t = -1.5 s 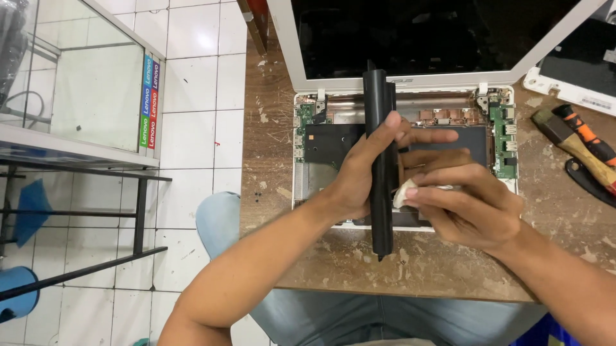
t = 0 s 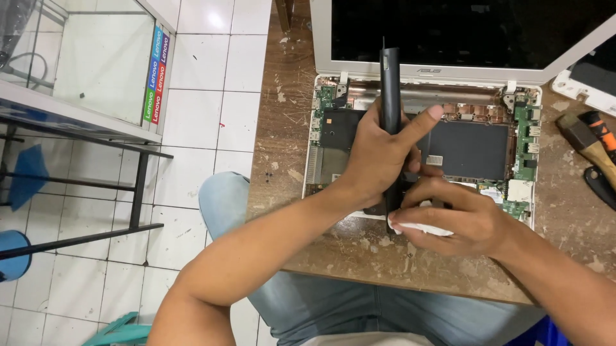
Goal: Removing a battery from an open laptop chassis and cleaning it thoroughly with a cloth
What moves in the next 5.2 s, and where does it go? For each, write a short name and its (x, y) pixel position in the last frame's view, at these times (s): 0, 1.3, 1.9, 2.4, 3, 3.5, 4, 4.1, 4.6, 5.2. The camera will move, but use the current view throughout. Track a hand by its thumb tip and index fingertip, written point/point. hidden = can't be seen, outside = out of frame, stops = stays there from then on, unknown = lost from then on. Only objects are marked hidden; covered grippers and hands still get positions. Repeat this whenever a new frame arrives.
long black laptop battery: (392, 137) (382, 130) (383, 129) (417, 118) (412, 126) (414, 120) (419, 127) (420, 129) (429, 171) (416, 179)
crumpled white cloth: (418, 226) (427, 225) (430, 208) (446, 190) hidden hidden (510, 332) (481, 208) (473, 118) (456, 142)
left hand: (439, 110)/(401, 123) (413, 88)/(393, 103) (418, 95)/(384, 100) (393, 83)/(436, 105) (402, 87)/(437, 100) (399, 84)/(437, 97) (405, 90)/(447, 105) (394, 88)/(450, 107) (419, 111)/(452, 175) (414, 112)/(436, 151)
right hand: (397, 224)/(394, 215) (397, 229)/(399, 218) (398, 204)/(406, 198) (409, 183)/(415, 176) (458, 331)/(415, 324) unknown

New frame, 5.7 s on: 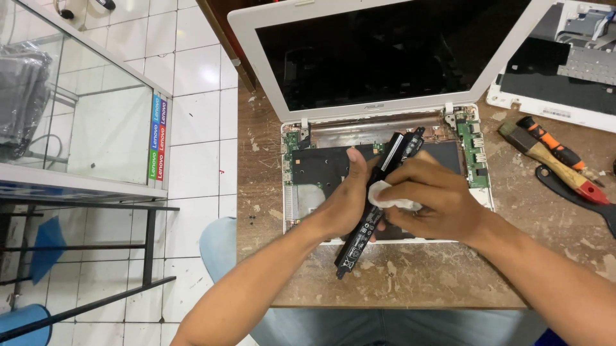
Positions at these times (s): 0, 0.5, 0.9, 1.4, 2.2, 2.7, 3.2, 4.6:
long black laptop battery: (376, 200) (379, 204) (373, 194) (376, 186) (384, 191) (384, 194) (371, 181) (370, 189)
crumpled white cloth: (389, 197) (428, 153) (388, 218) (452, 164) (455, 146) (496, 129) (458, 155) (462, 157)
left hand: (349, 146)/(394, 162) (357, 156)/(403, 172) (348, 159)/(394, 160) (327, 153)/(399, 161) (338, 159)/(408, 164) (343, 159)/(403, 156) (324, 145)/(399, 159) (348, 157)/(389, 168)
right hand: (382, 197)/(381, 202) (414, 152)/(413, 149) (372, 219)/(371, 218) (440, 162)/(455, 155) (443, 145)/(460, 146) (474, 114)/(492, 117) (432, 145)/(451, 145) (448, 144)/(475, 133)

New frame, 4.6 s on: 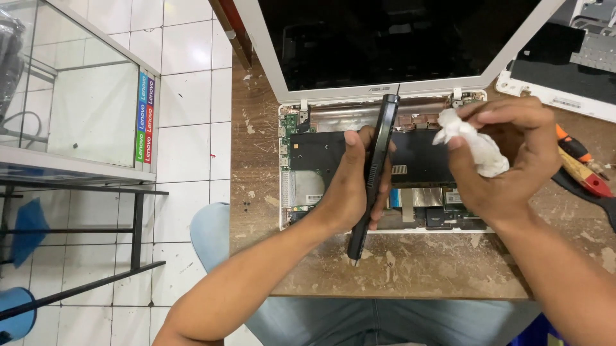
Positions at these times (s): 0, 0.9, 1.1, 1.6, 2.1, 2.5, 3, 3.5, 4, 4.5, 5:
long black laptop battery: (374, 176) (394, 183) (394, 181) (397, 181) (400, 182) (402, 185) (396, 179) (396, 179) (396, 179) (378, 172) (361, 164)
crumpled white cloth: (474, 143) (456, 167) (489, 131) (456, 150) (474, 135) (476, 124) (506, 121) (479, 124) (487, 128) (467, 130) (416, 207)
left hand: (354, 140)/(394, 154) (401, 157)/(411, 156) (403, 157)/(405, 168) (428, 181)/(403, 176) (428, 182)/(402, 180) (432, 191)/(415, 181) (421, 174)/(412, 170) (420, 170)/(410, 172) (417, 165)/(410, 169) (379, 133)/(399, 144) (344, 118)/(368, 134)
right hand: (458, 129)/(489, 118) (431, 150)/(447, 150) (461, 111)/(481, 115) (430, 139)/(453, 136) (447, 120)/(468, 122) (452, 115)/(465, 112) (471, 107)/(496, 105) (456, 114)/(470, 112) (480, 120)/(477, 119) (436, 126)/(456, 112) (394, 212)/(395, 197)

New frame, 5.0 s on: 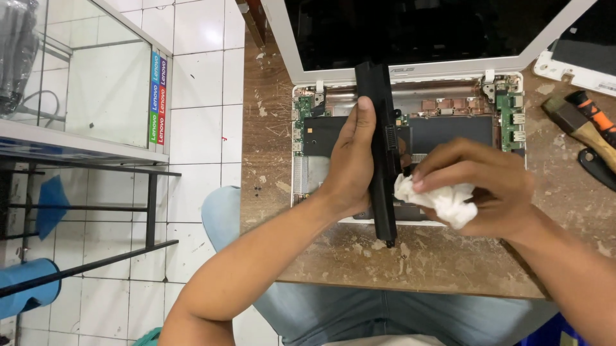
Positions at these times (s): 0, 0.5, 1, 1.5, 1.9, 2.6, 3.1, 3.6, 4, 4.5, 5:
long black laptop battery: (381, 152) (374, 142) (366, 139) (367, 141) (371, 147) (396, 161) (386, 158) (413, 177) (461, 203) (422, 186) (418, 188)
crumpled white cloth: (439, 199) (416, 195) (462, 215) (439, 162) (438, 177) (413, 181) (400, 174) (444, 142) (437, 132) (505, 110) (515, 121)
left hand: (365, 101)/(389, 119) (351, 106)/(382, 108) (337, 97)/(370, 135) (331, 94)/(396, 104) (386, 121)/(406, 111) (416, 141)/(435, 121) (382, 123)/(433, 104) (433, 166)/(466, 129) (461, 193)/(488, 179) (406, 129)/(471, 148) (420, 145)/(447, 188)
right hand: (414, 204)/(417, 188) (425, 192)/(394, 180) (446, 235)/(435, 224) (431, 161)/(432, 150) (442, 163)/(423, 162) (413, 167)/(412, 177) (391, 187)/(397, 183) (454, 139)/(452, 150) (444, 135)/(445, 141) (488, 101)/(511, 99) (495, 111)/(519, 114)

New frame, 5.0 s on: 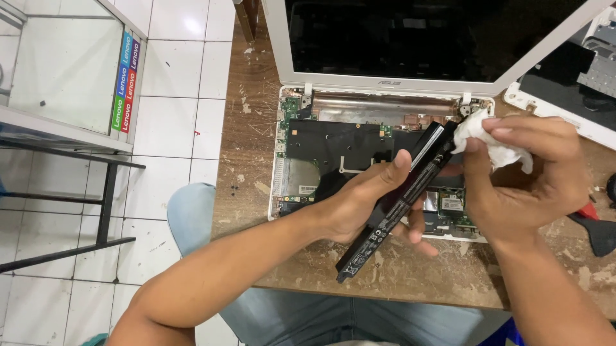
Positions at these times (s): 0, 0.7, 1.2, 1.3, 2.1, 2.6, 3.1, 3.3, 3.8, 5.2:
long black laptop battery: (398, 198) (390, 168) (402, 188) (402, 202) (393, 187) (385, 174) (379, 172) (378, 168) (397, 190) (363, 153)
crumpled white cloth: (491, 141) (379, 232) (433, 167) (460, 147) (496, 157) (394, 188) (395, 201) (362, 236) (448, 165) (421, 245)
left hand: (405, 156)/(425, 199) (372, 131)/(428, 131) (390, 153)/(378, 191) (402, 162)/(407, 200) (391, 139)/(393, 180) (375, 126)/(386, 166) (366, 121)/(380, 161) (362, 118)/(376, 156) (393, 142)/(398, 178) (341, 104)/(350, 150)
right hand: (474, 130)/(495, 134) (383, 244)/(374, 241) (424, 167)/(431, 175) (453, 142)/(461, 152) (489, 149)/(522, 136) (401, 180)/(402, 181) (392, 202)/(394, 205) (368, 248)/(366, 239) (442, 147)/(444, 158) (401, 238)/(404, 240)

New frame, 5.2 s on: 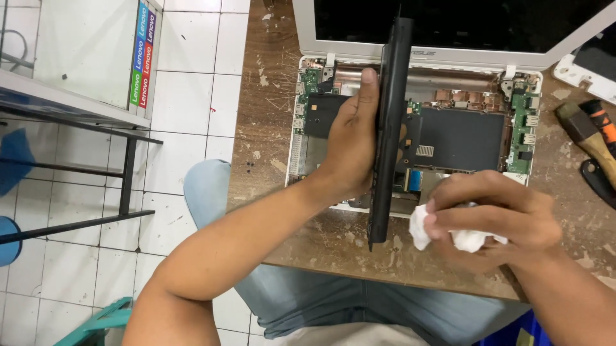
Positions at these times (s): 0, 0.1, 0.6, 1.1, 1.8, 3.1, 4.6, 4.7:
long black laptop battery: (390, 130) (385, 130) (387, 144) (367, 125) (361, 119) (390, 125) (372, 116) (372, 115)
crumpled white cloth: (449, 231) (419, 238) (418, 216) (446, 246) (445, 209) (458, 206) (433, 231) (440, 234)
left hand: (369, 74)/(375, 126) (365, 75)/(383, 128) (375, 85)/(399, 136) (325, 68)/(371, 113) (322, 65)/(372, 105) (368, 75)/(406, 85) (339, 66)/(393, 91) (337, 67)/(393, 90)
right hand: (427, 223)/(430, 224) (403, 235)/(405, 232) (392, 210)/(393, 213) (428, 243)/(434, 240) (426, 213)/(446, 205) (426, 208)/(435, 191) (421, 249)/(402, 222) (419, 235)/(408, 222)

